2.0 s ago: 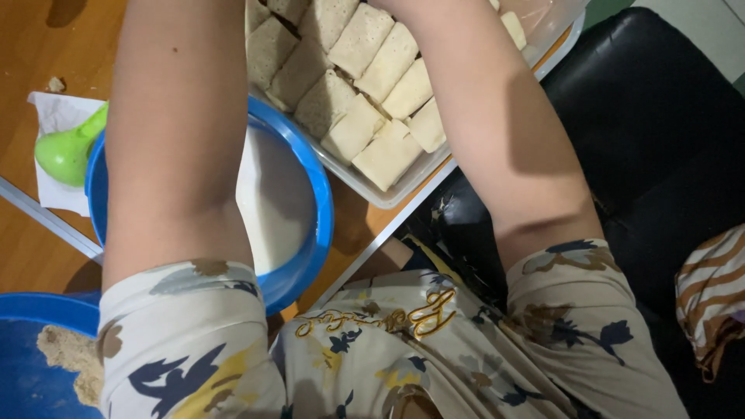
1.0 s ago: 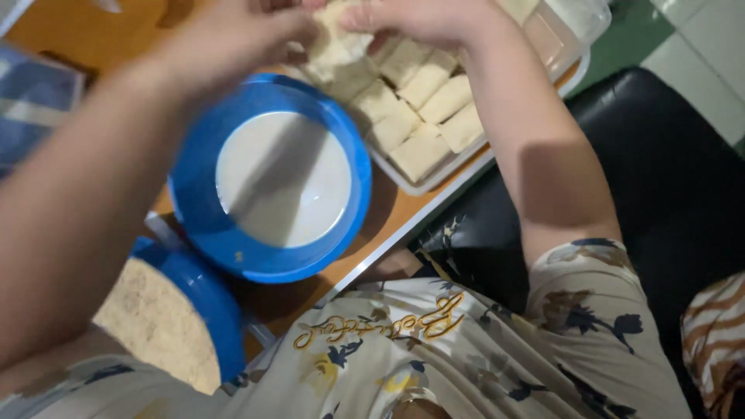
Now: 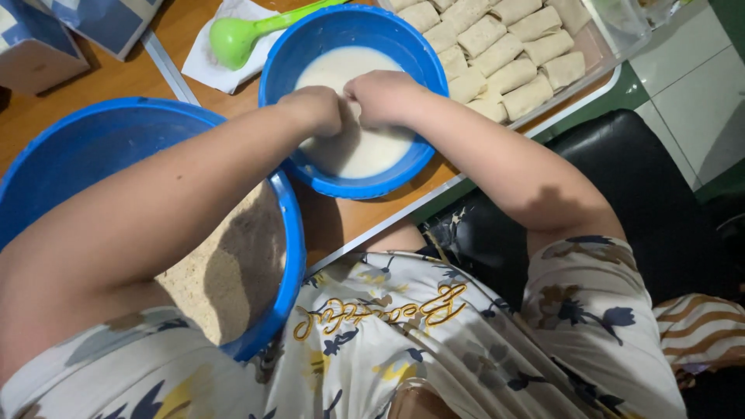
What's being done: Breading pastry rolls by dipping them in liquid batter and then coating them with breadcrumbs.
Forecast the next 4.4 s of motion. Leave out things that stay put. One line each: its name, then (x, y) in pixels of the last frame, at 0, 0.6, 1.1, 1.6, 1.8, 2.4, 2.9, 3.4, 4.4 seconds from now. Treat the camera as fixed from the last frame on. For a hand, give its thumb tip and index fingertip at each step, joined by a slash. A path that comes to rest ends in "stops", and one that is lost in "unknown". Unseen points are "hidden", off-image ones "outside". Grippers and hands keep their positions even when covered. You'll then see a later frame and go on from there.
pale pastry roll: (350, 109) (363, 46) (358, 67) (370, 64) (368, 69) (337, 62) (239, 220) (249, 221) hidden
left hand: (344, 126)/(334, 120) (343, 73)/(331, 53) (346, 91)/(335, 69) (359, 82)/(345, 63) (358, 80)/(347, 63) (309, 58)/(317, 59) (217, 222)/(213, 220) (219, 215)/(188, 208) (172, 209)/(190, 206)
right hand: (366, 122)/(352, 102) (374, 66)/(365, 42) (380, 80)/(368, 55) (386, 78)/(377, 51) (387, 80)/(378, 51) (357, 53)/(354, 43) (234, 209)/(227, 200) (248, 211)/(233, 189) (197, 176)/(209, 177)

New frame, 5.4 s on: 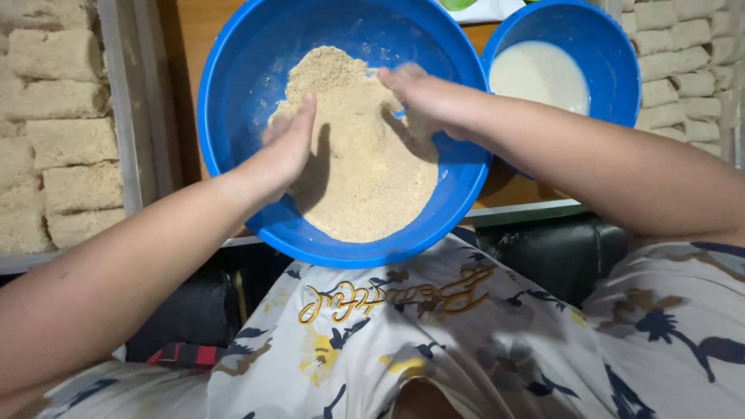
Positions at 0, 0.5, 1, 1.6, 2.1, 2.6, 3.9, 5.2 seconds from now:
left hand: (313, 97)/(306, 120) (329, 154)/(308, 165) (337, 181)/(312, 180) (338, 185)/(319, 177) (355, 191)/(335, 184) (353, 176)/(341, 180) (326, 158)/(336, 142) (330, 150)/(317, 105)
right hand: (372, 74)/(381, 83) (390, 138)/(408, 121) (377, 136)/(404, 161) (373, 135)/(396, 165) (367, 156)/(384, 171) (358, 173)/(368, 187) (381, 137)/(360, 127) (350, 155)/(341, 123)

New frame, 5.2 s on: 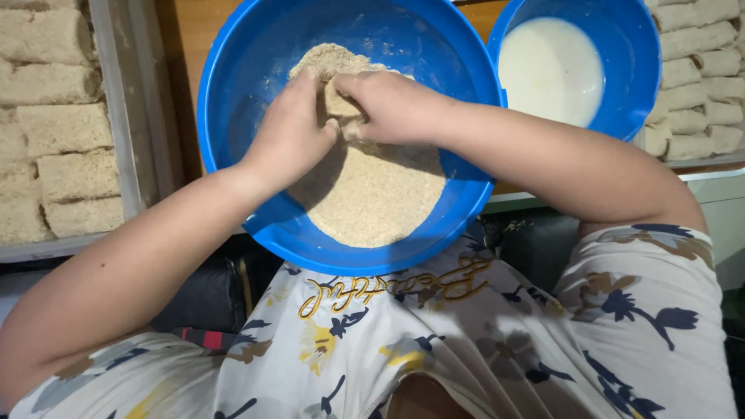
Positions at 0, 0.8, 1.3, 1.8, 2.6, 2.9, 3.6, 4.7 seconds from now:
pale pastry roll: (341, 101) (350, 113) (356, 121) (365, 126) (362, 95) (366, 102) (361, 114) (43, 157)
left hand: (333, 124)/(321, 76) (345, 146)/(340, 112) (345, 140)/(334, 109) (329, 173)/(316, 138) (352, 116)/(346, 73) (356, 108)/(365, 97) (347, 116)/(352, 89) (36, 160)/(44, 139)
right hand: (354, 129)/(345, 97) (368, 128)/(359, 103) (366, 148)/(352, 112) (369, 135)/(353, 112) (380, 115)/(370, 88) (385, 113)/(371, 87) (384, 109)/(377, 97) (91, 149)/(78, 132)

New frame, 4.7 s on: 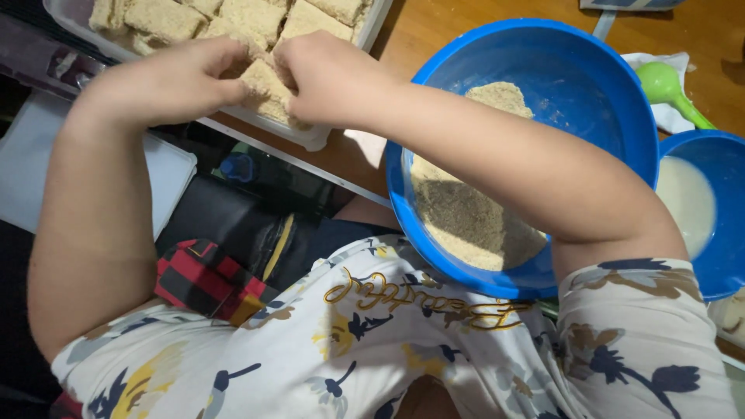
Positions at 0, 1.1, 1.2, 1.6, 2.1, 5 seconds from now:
pale pastry roll: (268, 91) (289, 129) (289, 129) (289, 129) (289, 129) hidden
left hand: (253, 90)/(261, 76) (439, 161)/(455, 137) (464, 185)/(495, 165) (472, 191)/(489, 178) (467, 181)/(492, 174) unknown
right hand: (295, 98)/(294, 82) (508, 118)/(469, 93) (552, 167)/(510, 133) (572, 201)/(556, 179) (568, 209)/(552, 187) unknown

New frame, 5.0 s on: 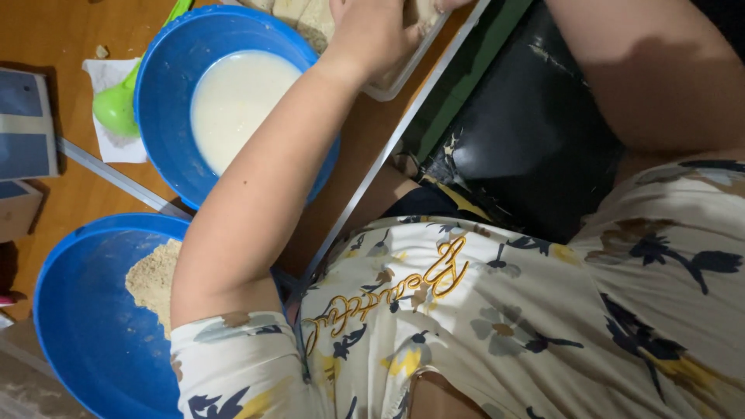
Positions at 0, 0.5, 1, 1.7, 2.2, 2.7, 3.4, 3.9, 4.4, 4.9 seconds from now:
pale pastry roll: hidden hidden (222, 73) (272, 108) (267, 104) (219, 76) (191, 74) (119, 184) (214, 316) (222, 307)

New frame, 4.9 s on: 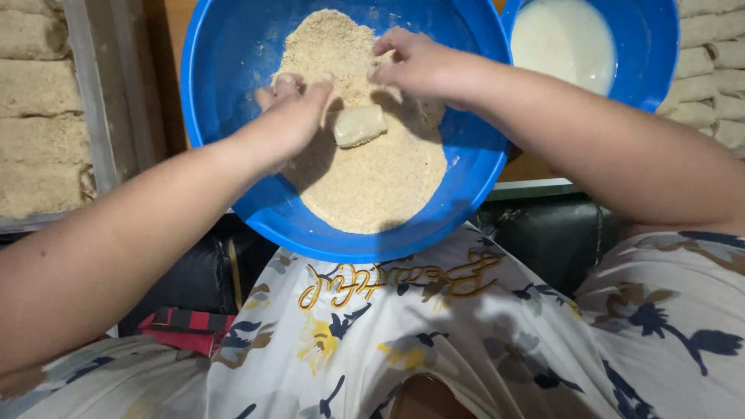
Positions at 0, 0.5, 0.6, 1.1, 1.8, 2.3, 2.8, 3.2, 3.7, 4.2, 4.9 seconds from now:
pale pastry roll: (359, 126) (359, 126) (359, 126) (359, 126) (359, 126) (365, 128) (355, 122) (351, 101) (350, 83) (331, 75) (351, 100)
left hand: (329, 86)/(301, 81) (315, 18)/(339, 48) (305, 24)/(317, 35) (332, 27)/(350, 61) (308, 68)/(336, 93) (319, 78)/(330, 100) (297, 86)/(325, 105) (345, 151)/(350, 165) (346, 100)/(340, 77) (328, 74)/(338, 50) (354, 123)/(339, 106)
right hand: (370, 83)/(374, 64) (353, 27)/(343, 62) (361, 28)/(359, 62) (342, 35)/(325, 55) (382, 60)/(380, 89) (375, 75)/(375, 85) (386, 75)/(382, 86) (368, 112)/(363, 125) (363, 96)/(350, 76) (394, 65)/(347, 42) (390, 95)/(355, 79)

